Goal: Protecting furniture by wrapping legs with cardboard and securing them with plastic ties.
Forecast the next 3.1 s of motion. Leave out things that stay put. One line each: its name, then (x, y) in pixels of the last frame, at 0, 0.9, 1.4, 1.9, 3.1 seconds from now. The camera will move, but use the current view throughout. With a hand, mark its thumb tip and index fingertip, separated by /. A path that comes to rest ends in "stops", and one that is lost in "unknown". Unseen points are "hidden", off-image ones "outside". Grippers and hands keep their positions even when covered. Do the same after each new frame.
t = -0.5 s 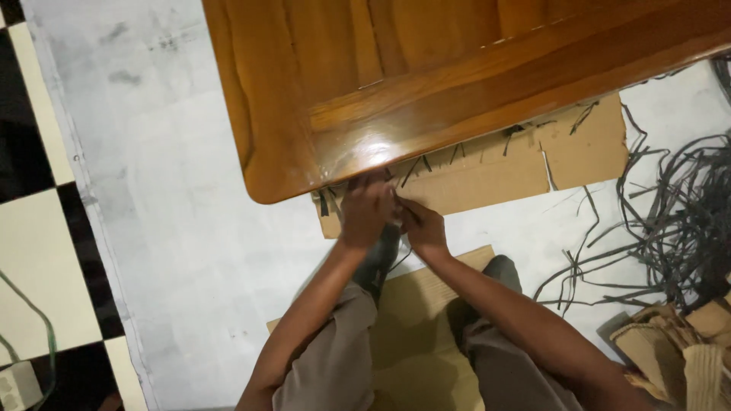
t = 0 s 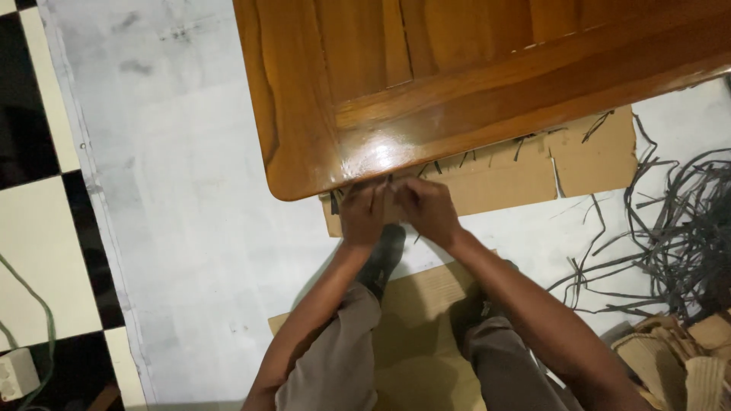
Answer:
black plastic tie: (391, 188) (405, 175) (401, 183) (393, 191) (403, 177)
left hand: (382, 187)/(382, 185) (402, 187)/(398, 189) (401, 191)/(397, 187) (391, 189)/(391, 189) (394, 190)/(399, 187)
right hand: (398, 191)/(396, 187) (422, 161)/(413, 172) (397, 175)/(392, 173) (400, 190)/(394, 192) (403, 167)/(398, 168)

